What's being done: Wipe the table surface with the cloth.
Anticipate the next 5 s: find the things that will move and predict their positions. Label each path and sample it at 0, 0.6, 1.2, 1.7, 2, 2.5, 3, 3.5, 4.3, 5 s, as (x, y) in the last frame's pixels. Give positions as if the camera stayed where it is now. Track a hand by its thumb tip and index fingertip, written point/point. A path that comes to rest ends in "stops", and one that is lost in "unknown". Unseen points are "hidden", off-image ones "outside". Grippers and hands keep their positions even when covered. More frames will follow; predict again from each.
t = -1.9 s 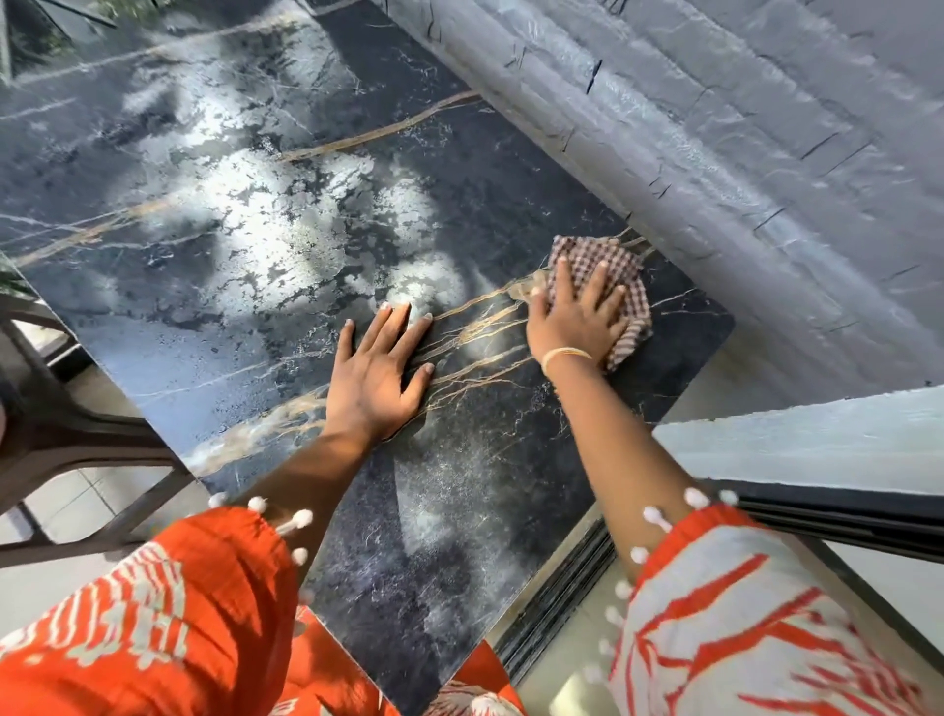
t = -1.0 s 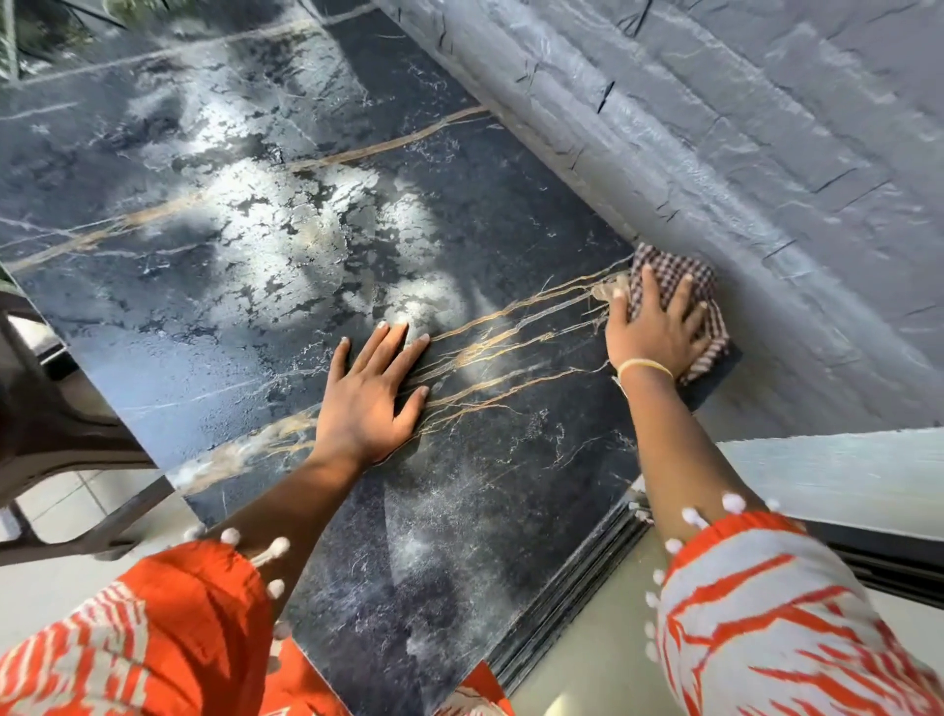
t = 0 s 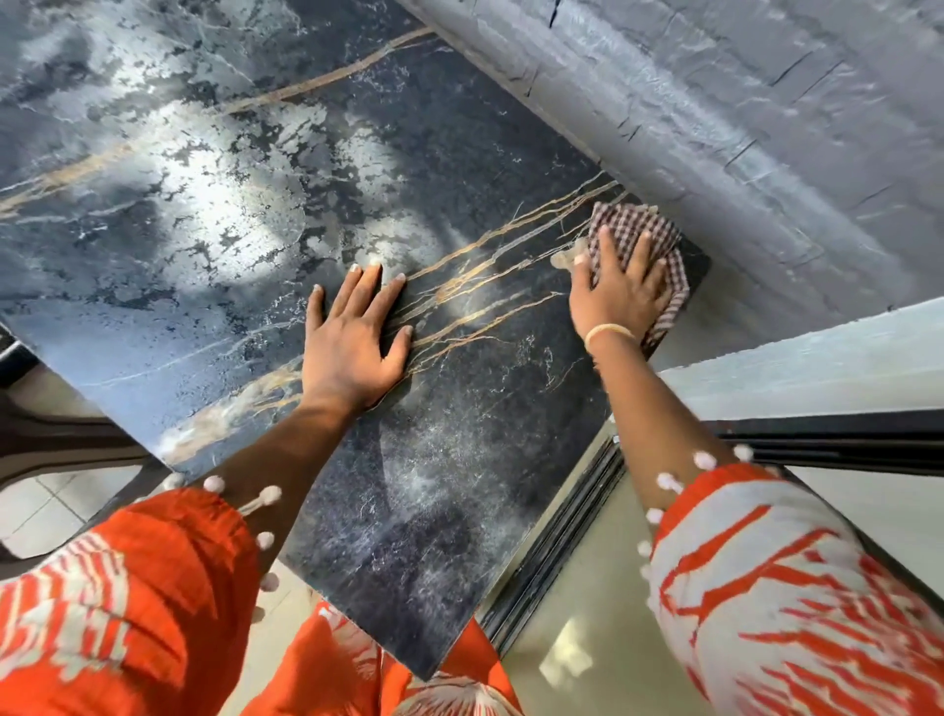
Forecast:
checkered cloth: (631, 263) (560, 314) (376, 484) (389, 532) (463, 514) (627, 303) (661, 257) (567, 356) (373, 221) (286, 291)
left hand: (406, 326)/(395, 275) (354, 378)/(358, 330) (250, 438)/(258, 382) (279, 459)/(263, 400) (366, 466)/(360, 402) (488, 363)/(477, 307) (486, 363)/(476, 308) (443, 356)/(448, 307) (186, 269)/(177, 214) (181, 275)/(180, 220)
right hand: (584, 262)/(605, 237) (520, 346)/(528, 303) (369, 542)/(341, 499) (359, 609)/(345, 555) (457, 561)/(430, 523) (596, 322)/(600, 291) (624, 266)/(633, 239) (514, 359)/(541, 331) (338, 248)/(366, 220) (232, 321)/(255, 278)

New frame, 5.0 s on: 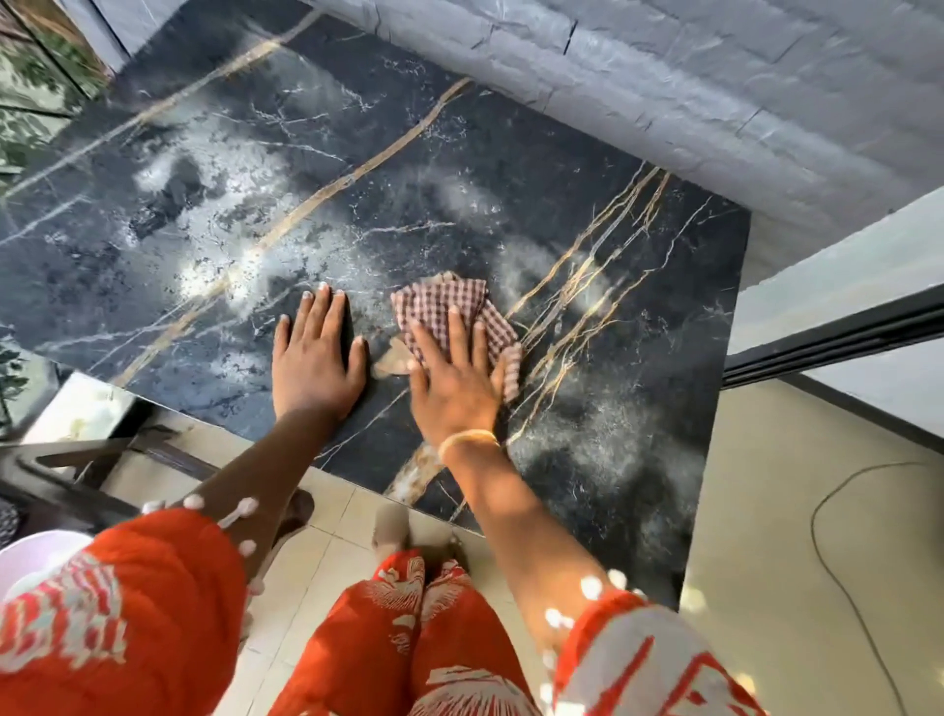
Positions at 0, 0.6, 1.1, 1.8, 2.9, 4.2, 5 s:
checkered cloth: (451, 328) (520, 387) (623, 500) (428, 347) (570, 193) (646, 210) (379, 365)
left hand: (355, 341)/(334, 294) (359, 343)/(340, 297) (321, 388)/(331, 343) (226, 351)/(214, 299) (371, 216)/(356, 172) (389, 202)/(369, 159) (273, 387)/(289, 342)
right hand: (415, 366)/(419, 325) (463, 392)/(492, 362) (556, 492)/(588, 475) (383, 368)/(404, 331) (540, 206)/(559, 183) (606, 209)/(628, 192) (331, 398)/(344, 369)

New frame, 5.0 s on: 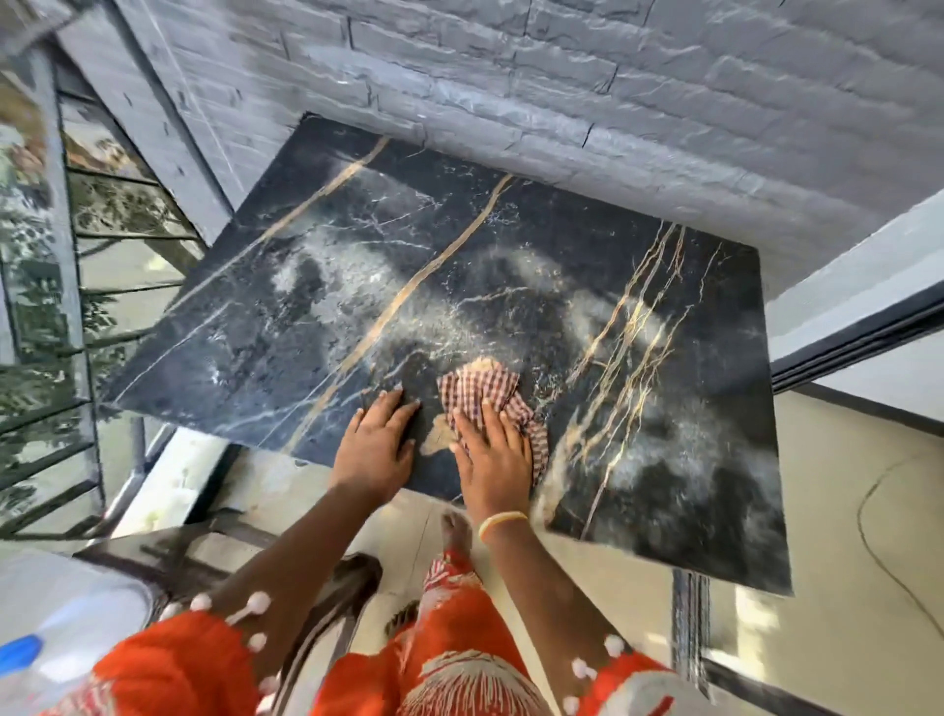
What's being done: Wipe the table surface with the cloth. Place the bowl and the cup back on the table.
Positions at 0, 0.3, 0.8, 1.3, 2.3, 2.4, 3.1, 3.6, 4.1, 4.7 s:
checkered cloth: (487, 413) (471, 480) (455, 673) outside outside outside outside stops
pink bowl: (211, 672) (211, 672) (211, 672) (211, 672) (211, 672) (211, 672) (216, 675) (224, 665) (241, 657) (296, 493)
small white cup: hidden hidden (205, 679) (205, 679) (205, 679) (205, 679) (205, 679) (207, 673) (210, 665) (83, 590)
left hand: (409, 443)/(412, 403) (409, 505)/(412, 456) (428, 656)/(450, 670) outside outside outside outside/(112, 700) (200, 680)/(162, 679) (174, 686)/(177, 670) (46, 621)/(74, 597)
right hand: (458, 445)/(461, 420) (445, 521)/(438, 491) (482, 654)/(425, 677) outside outside outside outside (274, 679)/(289, 652) (289, 666)/(286, 633) (351, 505)/(344, 490)

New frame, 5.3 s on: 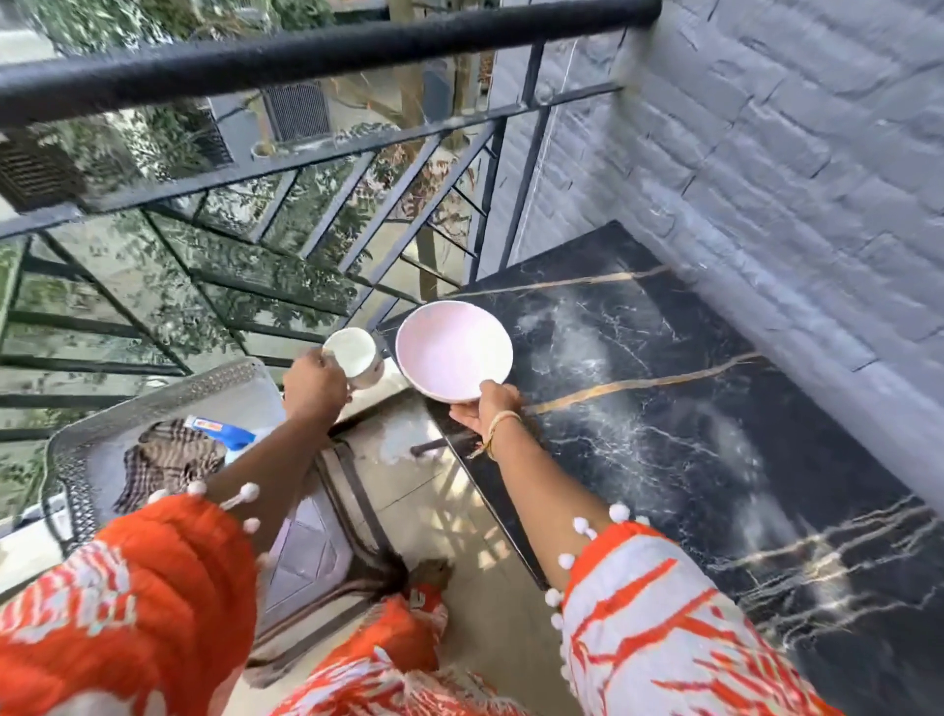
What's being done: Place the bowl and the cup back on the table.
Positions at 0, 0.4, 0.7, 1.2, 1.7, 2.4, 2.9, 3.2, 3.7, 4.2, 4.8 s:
small white cup: (352, 356) (365, 316) (387, 310) (534, 321) (628, 257) (626, 233) stops
left hand: (328, 353)/(337, 365) (337, 311)/(343, 321) (361, 299)/(362, 303) (512, 309)/(519, 316) (568, 281)/(561, 279) (579, 331)/(583, 270) (579, 331)/(583, 277) (586, 363)/(584, 347) (494, 443)/(498, 441) (232, 545)/(245, 533) (119, 629)/(109, 611)
right hand: (484, 392)/(485, 386) (491, 369)/(492, 372) (496, 354)/(532, 356) (522, 345)/(552, 312) (611, 266)/(642, 243) (613, 238)/(637, 221) (595, 312)/(611, 299) (597, 384)/(599, 368) (512, 473)/(513, 464) (327, 550)/(317, 542) (213, 586)/(201, 566)

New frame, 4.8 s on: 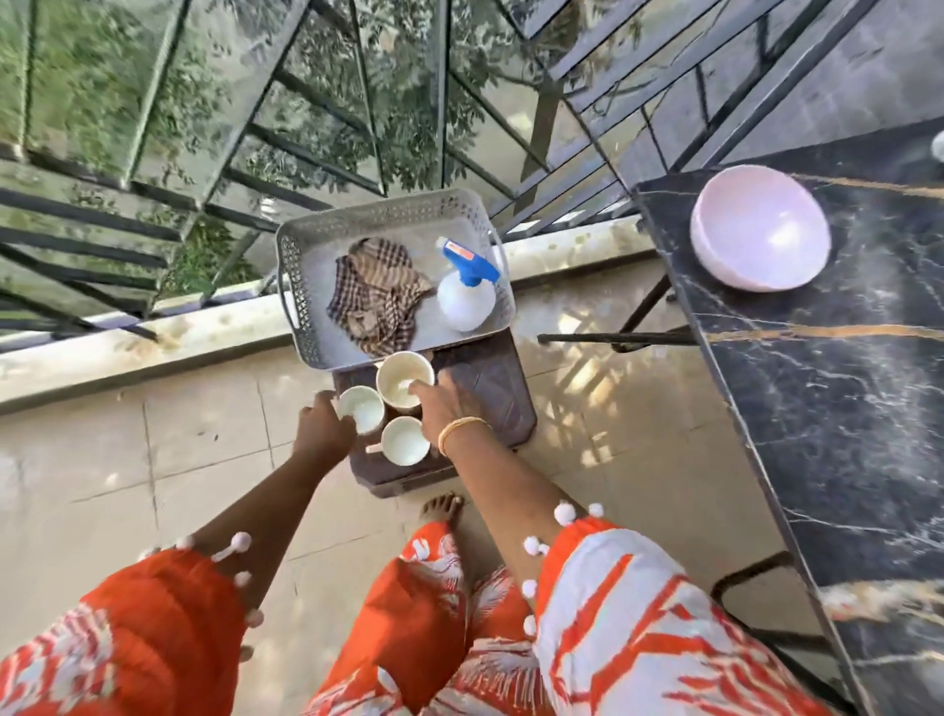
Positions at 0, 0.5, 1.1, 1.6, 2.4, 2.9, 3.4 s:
white teacup: (360, 409) (361, 402) (435, 372) (733, 315) outside outside outside
red-patterned mug: (404, 379) (420, 385) (525, 401) (842, 366) outside outside outside
left hand: (343, 422)/(329, 404) (339, 405)/(335, 403) (408, 367)/(414, 384) (697, 305)/(703, 328) (939, 192)/(937, 209) (930, 139)/(925, 151) outside/(932, 150)
right hand: (433, 411)/(416, 390) (436, 410)/(443, 393) (507, 414)/(536, 423) (838, 381)/(873, 404) outside outside outside

